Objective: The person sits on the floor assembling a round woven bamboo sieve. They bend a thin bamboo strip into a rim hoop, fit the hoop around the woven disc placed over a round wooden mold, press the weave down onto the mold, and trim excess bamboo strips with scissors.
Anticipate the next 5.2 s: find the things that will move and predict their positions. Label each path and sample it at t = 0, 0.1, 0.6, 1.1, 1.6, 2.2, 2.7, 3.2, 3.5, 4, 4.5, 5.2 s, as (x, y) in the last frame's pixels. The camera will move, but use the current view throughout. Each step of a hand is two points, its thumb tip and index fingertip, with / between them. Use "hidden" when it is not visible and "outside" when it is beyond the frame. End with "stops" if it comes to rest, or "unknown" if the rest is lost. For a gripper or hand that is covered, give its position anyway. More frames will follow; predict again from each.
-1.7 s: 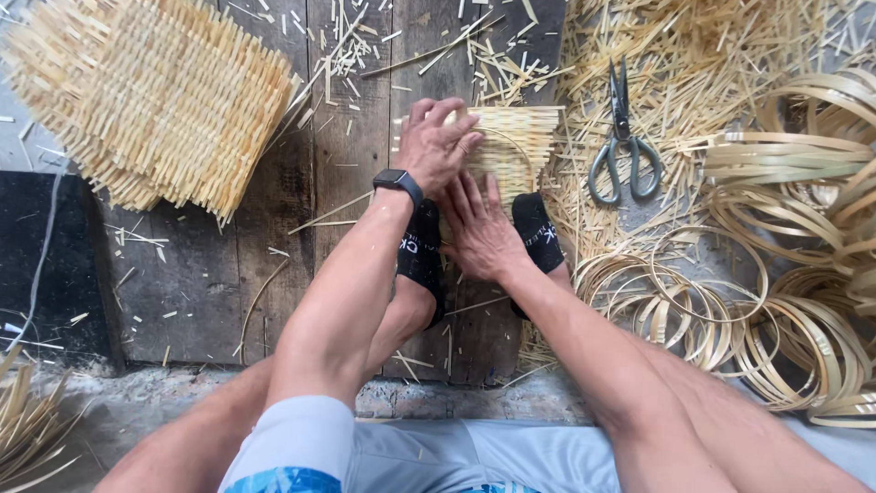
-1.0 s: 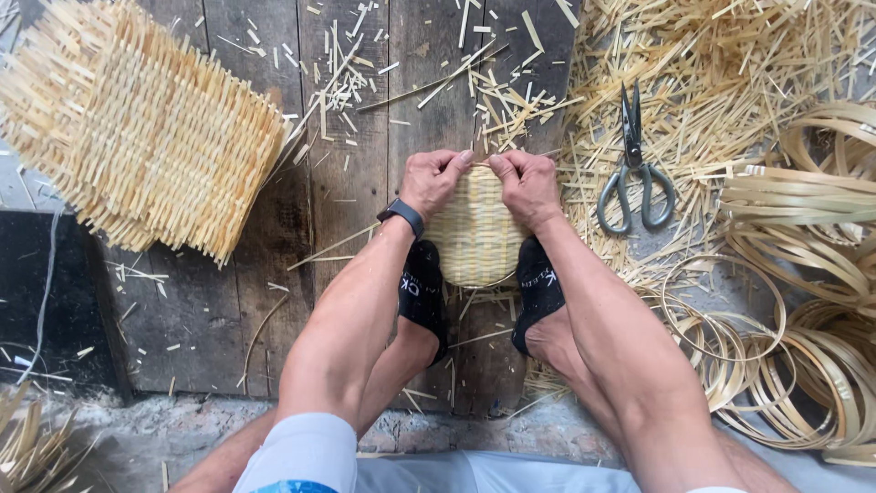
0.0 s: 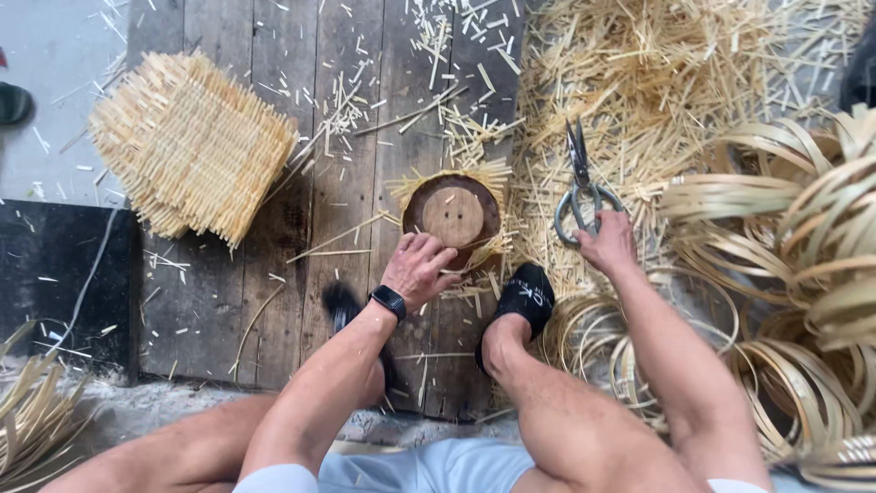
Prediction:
woven bamboo mat: (452, 219) (454, 221) (461, 226) (458, 231) (459, 232) (462, 226) (462, 229) (459, 226) (461, 228) (464, 228) stops
thin bamboo rim hoop: (452, 222) (453, 221) (458, 224) (455, 229) (458, 230) (462, 226) (463, 228) (460, 225) (464, 228) (468, 231) stops
round wooden mold: (452, 219) (453, 220) (459, 224) (456, 229) (459, 230) (463, 228) (464, 229) (461, 226) (466, 230) (468, 232) stops
metal scissors: (583, 189) (583, 187) (587, 234) (534, 223) (542, 223) (530, 212) (536, 214) (539, 214) (534, 210) (531, 211) (535, 217) (542, 218)
left hand: (457, 279)/(454, 251) (465, 248)/(441, 204) (478, 255)/(485, 195) (483, 256)/(461, 195) (469, 269)/(481, 209) (483, 259)/(468, 192) (461, 269)/(483, 210) (483, 258)/(461, 186) (473, 265)/(479, 201) (458, 272)/(494, 216) (490, 258)/(473, 198) (474, 271)/(492, 213)
right hand: (572, 228)/(598, 210) (570, 230)/(603, 207) (559, 256)/(584, 261) (554, 226)/(569, 226) (559, 228)/(572, 224) (545, 231)/(567, 216) (560, 222)/(570, 223) (558, 222)/(573, 216) (544, 241)/(573, 211) (556, 226)/(573, 218) (547, 236)/(568, 218) (556, 235)/(582, 221)

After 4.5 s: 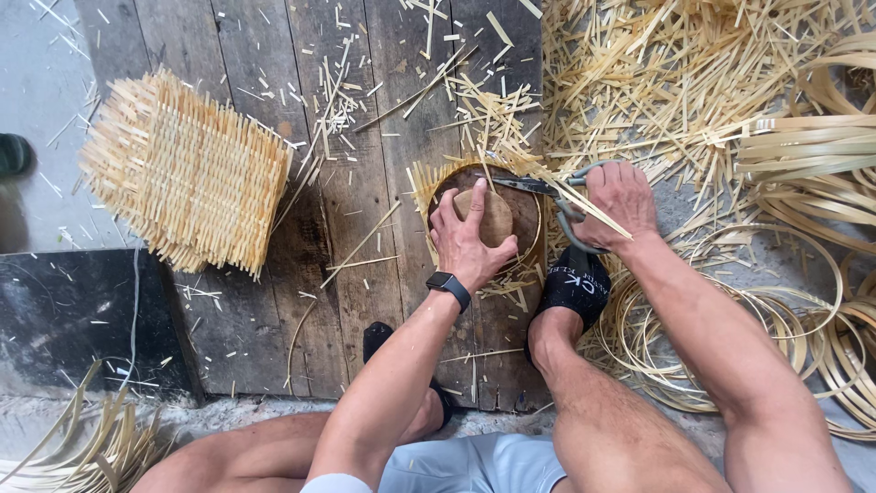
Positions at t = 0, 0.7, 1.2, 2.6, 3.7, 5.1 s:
woven bamboo mat: (480, 216) (485, 218) (484, 220) (478, 231) (498, 221) hidden
thin bamboo rim hoop: (485, 218) (486, 222) (484, 224) (481, 233) (498, 221) (505, 220)
round wooden mold: (485, 218) (486, 222) (485, 224) (481, 233) (497, 224) (502, 218)
metal scissors: (558, 189) (566, 187) (567, 185) (569, 165) (664, 144) (664, 144)
left hand: (512, 244)/(482, 179) (494, 262)/(508, 194) (509, 251)/(490, 179) (478, 277)/(520, 218) (490, 184)/(484, 162) (477, 255)/(481, 255)
right hand: (574, 206)/(598, 182) (584, 202)/(615, 182) (582, 204)/(615, 180) (593, 188)/(607, 195) (547, 195)/(551, 195) (550, 239)/(552, 241)

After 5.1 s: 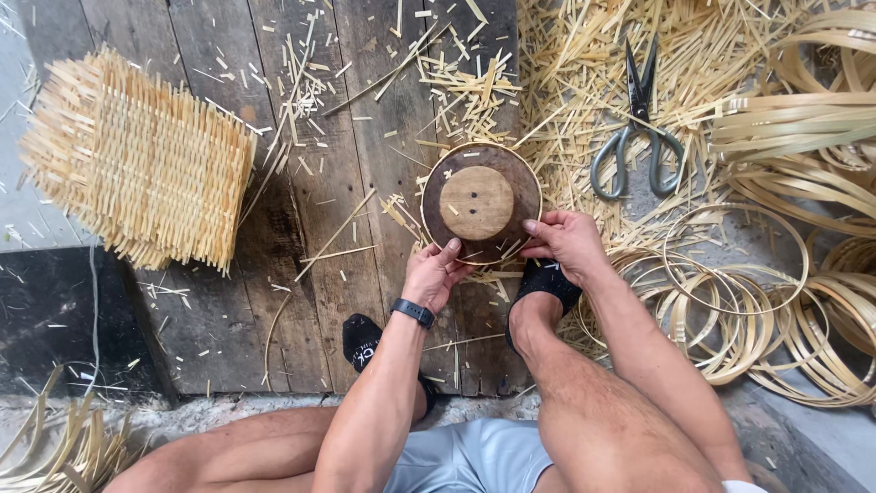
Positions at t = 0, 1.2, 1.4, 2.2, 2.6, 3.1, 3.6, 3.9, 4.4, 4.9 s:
woven bamboo mat: hidden hidden hidden hidden hidden (433, 216) (429, 220) (354, 38) outside outside
thin bamboo rim hoop: (482, 204) (480, 190) (480, 190) (477, 207) (470, 201) (437, 214) (429, 220) (354, 38) outside outside
round wooden mold: (479, 203) (477, 192) (478, 191) (473, 214) (467, 203) (466, 210) (557, 173) (564, 179) (475, 185) (446, 185)
woven bamboo mat: (157, 164) (157, 164) (157, 164) (157, 164) (157, 164) (157, 164) (157, 164) (157, 164) (157, 164) (147, 145)
left hand: (454, 241)/(458, 241) (439, 181)/(433, 149) (443, 168)/(430, 131) (468, 156)/(469, 151) (399, 195)/(416, 215) (373, 209)/(403, 223) (386, 240)/(391, 243) (325, 116)/(322, 107) (421, 172)/(413, 163) (242, 187)/(213, 171)
right hand: (527, 222)/(529, 224) (532, 204)/(535, 202) (530, 205)/(537, 195) (510, 172)/(507, 162) (458, 252)/(458, 165) (471, 224)/(487, 161) (590, 189)/(579, 144) (596, 193)/(592, 148) (543, 166)/(500, 167) (495, 200)/(492, 214)

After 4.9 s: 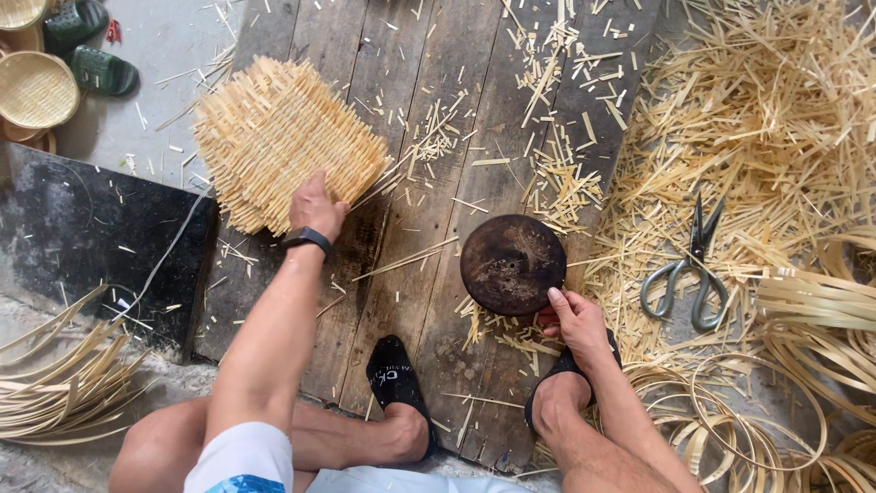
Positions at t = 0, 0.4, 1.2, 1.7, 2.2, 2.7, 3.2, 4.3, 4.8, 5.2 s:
woven bamboo mat: (298, 148) (296, 143) (517, 267) stops
thin bamboo rim hoop: hidden hidden hidden (757, 429) (591, 361) (573, 366) (583, 416) (557, 343) (564, 326) (526, 271)
left hand: (345, 205)/(329, 184) (313, 189)/(314, 170) (459, 264)/(452, 257) (439, 250)/(409, 226) (559, 270)/(575, 258) (553, 354)/(559, 332) (545, 303)/(558, 327) (517, 258)/(515, 288) (499, 247)/(497, 283) (439, 212)/(447, 242)
right hand: (553, 292)/(544, 304) (566, 293)/(553, 299) (558, 287)/(566, 279) (682, 434)/(707, 429) (578, 422)/(593, 388) (601, 371)/(590, 351) (583, 357)/(586, 336) (555, 276)/(609, 299) (595, 253)/(618, 298) (638, 273)/(598, 299)

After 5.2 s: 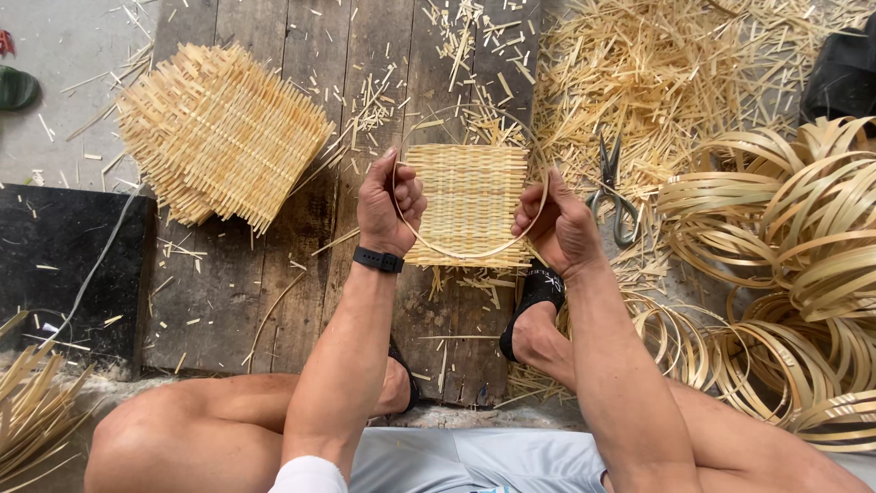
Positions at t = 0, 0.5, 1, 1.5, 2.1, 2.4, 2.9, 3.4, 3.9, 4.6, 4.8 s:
thin bamboo rim hoop: (471, 189) (469, 193) (484, 203) (461, 206) (463, 216) (461, 214) (463, 218) (464, 219) (473, 220) (467, 231) (466, 225)
left hand: (387, 151)/(398, 176) (391, 164)/(404, 186) (406, 195)/(420, 223) (410, 195)/(406, 193) (415, 211)/(411, 208) (416, 209)/(408, 206) (417, 210)/(413, 208) (418, 212)/(414, 210) (464, 175)/(467, 167) (459, 174)/(458, 181) (472, 186)/(461, 177)
right hand: (558, 170)/(532, 200) (556, 177)/(529, 200) (559, 184)/(544, 217) (512, 206)/(516, 198) (511, 212)/(514, 206) (508, 210)/(514, 204) (510, 215)/(513, 209) (510, 215)/(516, 210) (437, 270)/(440, 214) (479, 180)/(479, 196) (510, 155)/(504, 167)

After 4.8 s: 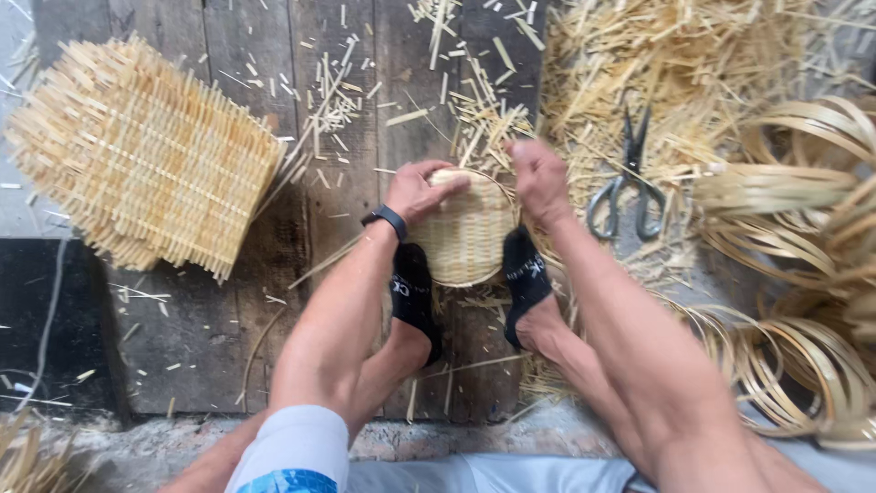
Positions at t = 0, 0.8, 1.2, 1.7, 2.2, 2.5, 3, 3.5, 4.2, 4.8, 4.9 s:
round wooden mold: hidden (461, 219) (469, 227) (468, 232) (470, 233) (475, 238) (476, 239) (466, 235) stops
metal scissors: (631, 175) (619, 170) (620, 208) (544, 227) (547, 215) (538, 212) (539, 212) (545, 210) (532, 207) (540, 211) (527, 207)
thin bamboo rim hoop: (463, 226) (462, 222) (469, 225) (468, 232) (470, 233) (475, 238) (476, 239) (466, 235) stops
left hand: (466, 180)/(452, 166) (475, 256)/(448, 214) (499, 260)/(486, 199) (499, 251)/(458, 198) (486, 269)/(480, 200) (482, 280)/(497, 214) (493, 267)/(484, 201) (483, 263)/(481, 202) (489, 265)/(473, 199) (498, 259)/(462, 196) (492, 264)/(473, 197)
right hand: (511, 144)/(504, 157) (596, 215)/(637, 194) (601, 243)/(607, 233) (547, 248)/(575, 229) (574, 216)/(583, 213) (559, 220)/(579, 211) (564, 223)/(578, 214) (559, 212)/(575, 209) (557, 216)/(571, 208) (558, 222)/(577, 210) (546, 221)/(569, 209)

